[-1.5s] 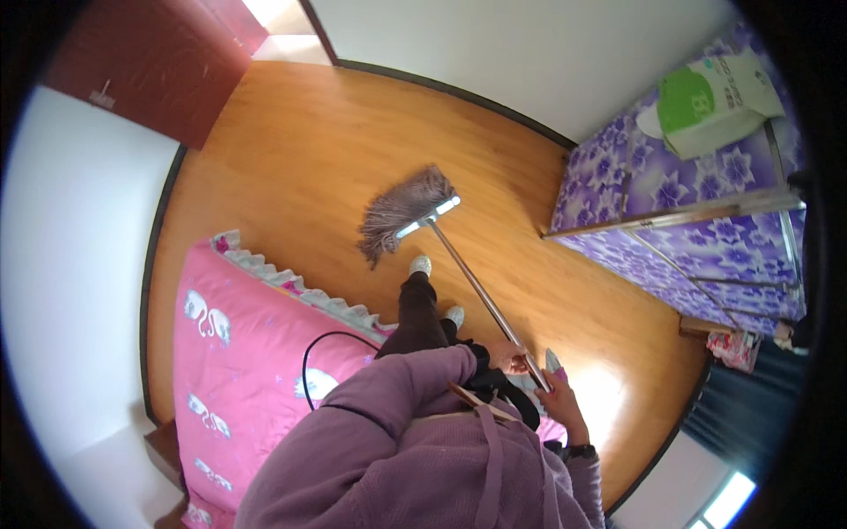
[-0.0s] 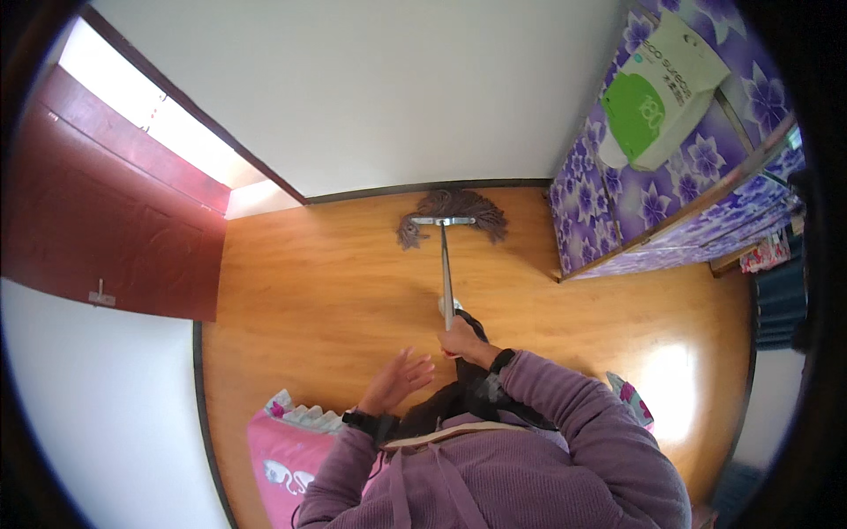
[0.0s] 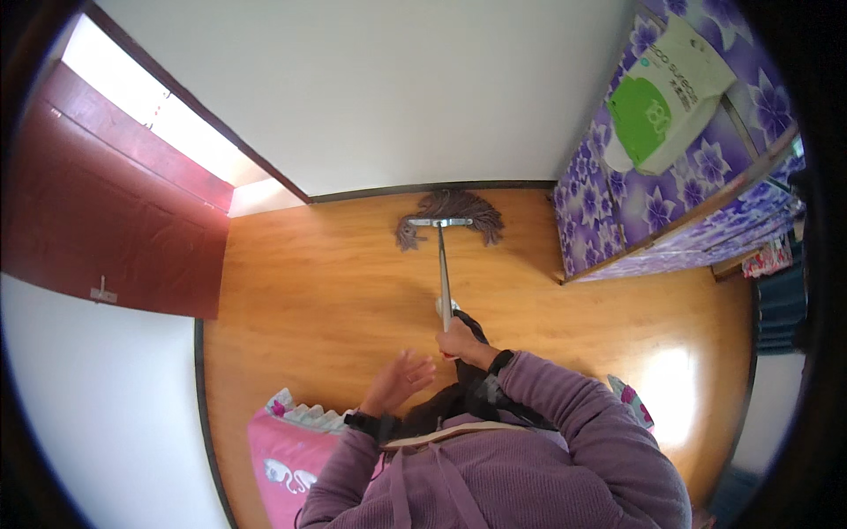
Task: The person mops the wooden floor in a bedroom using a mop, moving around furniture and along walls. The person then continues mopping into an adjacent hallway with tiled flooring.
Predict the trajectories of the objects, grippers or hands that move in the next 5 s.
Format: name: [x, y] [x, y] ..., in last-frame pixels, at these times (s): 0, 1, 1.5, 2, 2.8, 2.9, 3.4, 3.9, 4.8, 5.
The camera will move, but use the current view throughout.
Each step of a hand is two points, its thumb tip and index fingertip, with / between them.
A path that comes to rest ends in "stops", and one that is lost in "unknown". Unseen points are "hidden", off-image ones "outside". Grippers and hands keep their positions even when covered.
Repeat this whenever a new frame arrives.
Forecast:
string mop with metal handle: [439, 227] [275, 258] [269, 282] [216, 300] [222, 373] [227, 366] [259, 297] [226, 292] [205, 272] [231, 254]
left hand: [402, 353]/[420, 350] [365, 284]/[383, 282] [339, 253]/[367, 266] [279, 261]/[283, 262] [268, 302]/[271, 298] [276, 290]/[278, 287] [343, 213]/[348, 214] [290, 234]/[294, 234] [256, 238]/[272, 239] [283, 229]/[310, 240]
right hand: [441, 336]/[445, 336] [385, 284]/[376, 277] [386, 266]/[379, 266] [261, 273]/[263, 275] [254, 304]/[256, 307] [264, 289]/[266, 292] [321, 209]/[322, 213] [280, 227]/[283, 229] [272, 240]/[276, 243] [307, 234]/[311, 237]

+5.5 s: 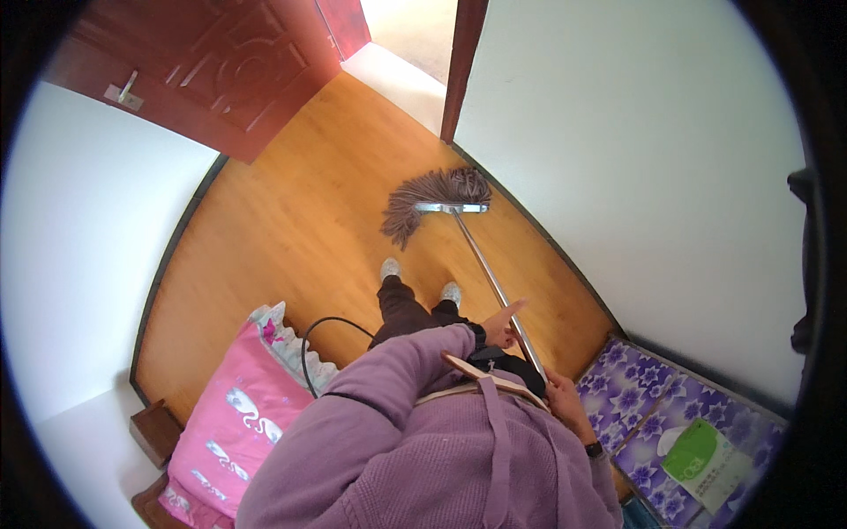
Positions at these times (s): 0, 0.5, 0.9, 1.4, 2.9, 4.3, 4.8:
string mop with metal handle: [455, 212] [370, 166] [317, 120] [291, 71] [200, 281] [157, 194] [177, 177]
left hand: [521, 298]/[519, 320] [439, 224]/[455, 246] [373, 180]/[400, 191] [319, 181]/[332, 182] [275, 216]/[280, 212] [220, 130]/[222, 127] [230, 113]/[235, 112]
right hand: [540, 381]/[532, 371] [472, 285]/[468, 286] [397, 206]/[393, 207] [370, 99]/[372, 101] [257, 197]/[241, 203] [211, 109]/[210, 111] [211, 92]/[210, 99]

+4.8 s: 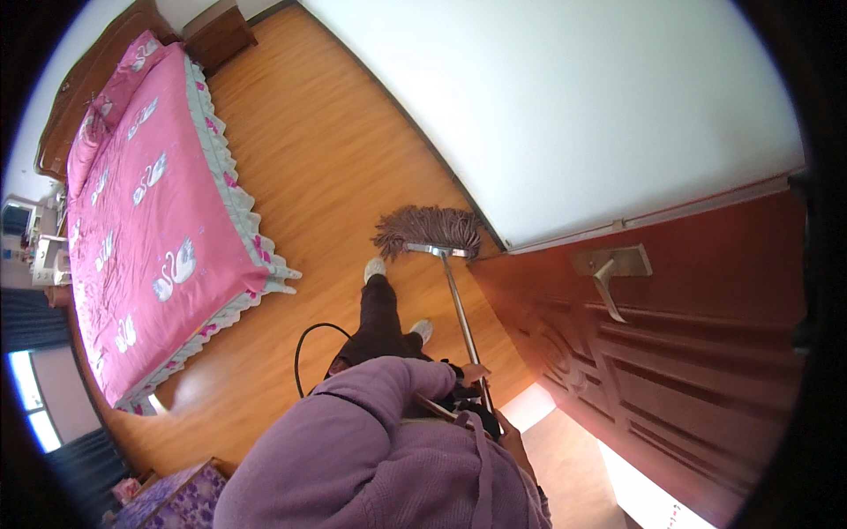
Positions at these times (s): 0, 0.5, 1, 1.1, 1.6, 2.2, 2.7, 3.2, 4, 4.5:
string mop with metal handle: [443, 255] [390, 177] [303, 127] [286, 135] [247, 195] [315, 234] [359, 210] [280, 154] [291, 204] [290, 230]
left hand: [490, 370]/[488, 376] [458, 265]/[459, 277] [364, 182]/[371, 187] [351, 182]/[357, 186] [338, 222]/[344, 225] [436, 307]/[442, 311] [462, 310]/[464, 315] [352, 197]/[360, 201] [394, 278]/[396, 282] [395, 301]/[398, 313]
right hand: [492, 427]/[494, 407] [453, 316]/[452, 298] [364, 211]/[360, 200] [350, 208]/[346, 200] [350, 246]/[341, 237] [454, 349]/[449, 330] [465, 354]/[464, 344] [358, 222]/[361, 225] [398, 319]/[397, 313] [398, 353]/[394, 337]

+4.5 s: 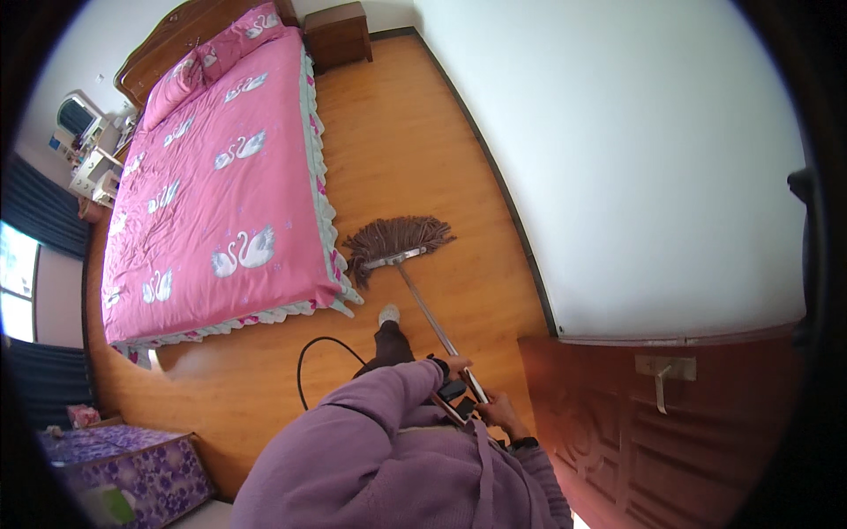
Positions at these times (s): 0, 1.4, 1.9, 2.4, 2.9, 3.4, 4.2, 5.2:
string mop with metal handle: [398, 263] [352, 84] [328, 48] [325, 29] [331, 12] [336, 17] [390, 17] [403, 41]
left hand: [472, 357]/[470, 368] [369, 127]/[379, 133] [324, 106]/[332, 112] [298, 66]/[304, 70] [312, 31]/[309, 37] [305, 32]/[304, 34] [322, 27]/[326, 27] [309, 27]/[317, 27]
right hand: [476, 405]/[473, 390] [370, 139]/[372, 141] [337, 85]/[339, 86] [319, 57]/[319, 59] [309, 36]/[310, 38] [312, 47]/[312, 47] [346, 42]/[344, 46] [342, 56]/[341, 60]

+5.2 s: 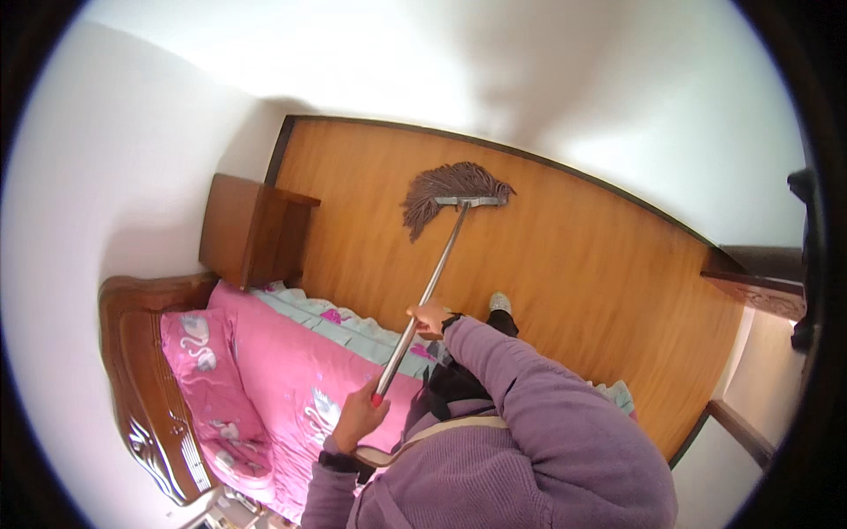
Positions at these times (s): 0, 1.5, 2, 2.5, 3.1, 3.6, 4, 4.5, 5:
string mop with metal handle: [466, 206] [427, 283] [355, 272] [574, 280] [672, 306] [498, 216] [328, 169] [344, 204] [606, 342]
left hand: [387, 402]/[382, 377] [304, 368]/[299, 359] [462, 410]/[459, 393] [624, 422]/[634, 406] [604, 340]/[613, 320] [416, 246]/[410, 248] [265, 270]/[257, 271] [299, 330]/[304, 317] [483, 451]/[513, 445]
right hand: [409, 312]/[412, 315] [375, 279]/[366, 290] [397, 287]/[393, 297] [584, 309]/[579, 317] [618, 300]/[618, 305] [455, 230]/[453, 236] [295, 227]/[303, 236] [315, 271]/[317, 278] [506, 317]/[494, 325]

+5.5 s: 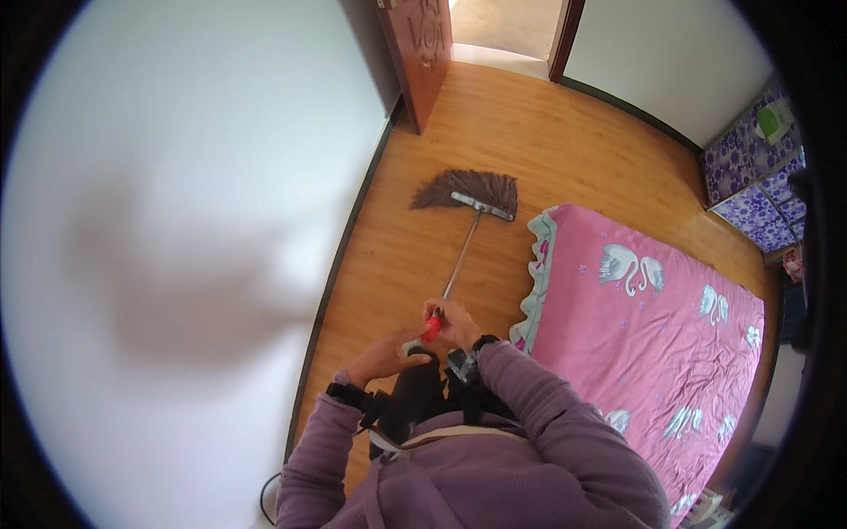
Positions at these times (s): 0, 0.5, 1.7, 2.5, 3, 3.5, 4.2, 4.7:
string mop with metal handle: [479, 210] [463, 164] [498, 101] [504, 57] [504, 18] [509, 5] outside outside
left hand: [428, 361]/[431, 330] [416, 286]/[428, 270] [479, 169]/[485, 181] [535, 104]/[542, 125] [529, 45]/[536, 58] [521, 27]/[525, 33] [519, 4]/[522, 9] outside
right hand: [432, 299]/[431, 306] [433, 253]/[433, 263] [472, 198]/[469, 201] [521, 124]/[519, 129] [520, 57]/[518, 60] [514, 34]/[513, 36] [512, 10]/[513, 11] outside

